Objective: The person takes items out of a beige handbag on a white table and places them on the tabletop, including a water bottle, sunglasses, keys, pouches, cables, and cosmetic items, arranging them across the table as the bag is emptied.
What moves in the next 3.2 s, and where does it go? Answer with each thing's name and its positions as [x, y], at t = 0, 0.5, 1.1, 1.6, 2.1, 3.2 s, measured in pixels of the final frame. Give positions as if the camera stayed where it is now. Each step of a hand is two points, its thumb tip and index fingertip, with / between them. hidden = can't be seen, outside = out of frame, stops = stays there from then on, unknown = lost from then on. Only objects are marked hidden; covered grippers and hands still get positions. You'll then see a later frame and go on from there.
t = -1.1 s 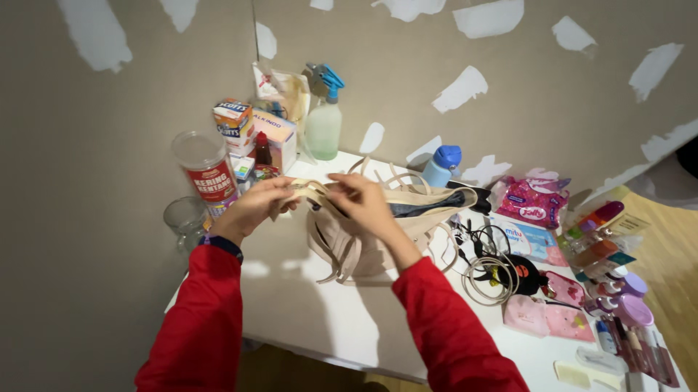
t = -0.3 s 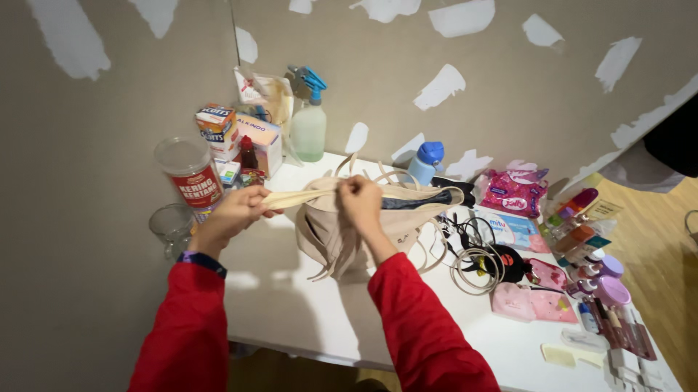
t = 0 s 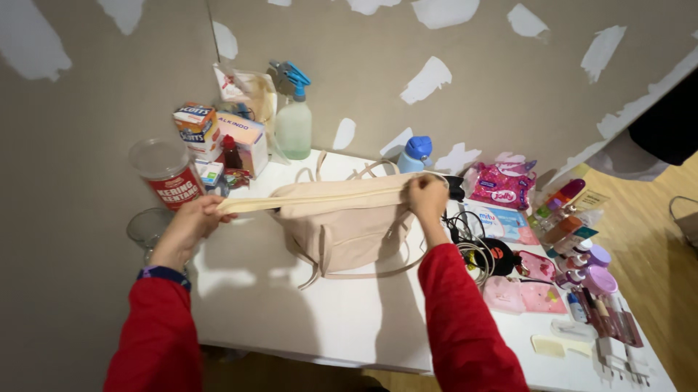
beige handbag: [347, 223] [348, 227] [408, 241] [416, 249] [413, 253] [438, 230]
left hand: [222, 206]/[231, 207] [292, 240]/[280, 195] [419, 277]/[418, 266] [434, 320]/[457, 291] [388, 332]/[408, 297] [526, 241]/[524, 231]
right hand: [414, 179]/[419, 181] [411, 216]/[400, 183] [452, 181]/[448, 175] [447, 223]/[462, 210] [441, 231]/[458, 214] [639, 322]/[630, 313]

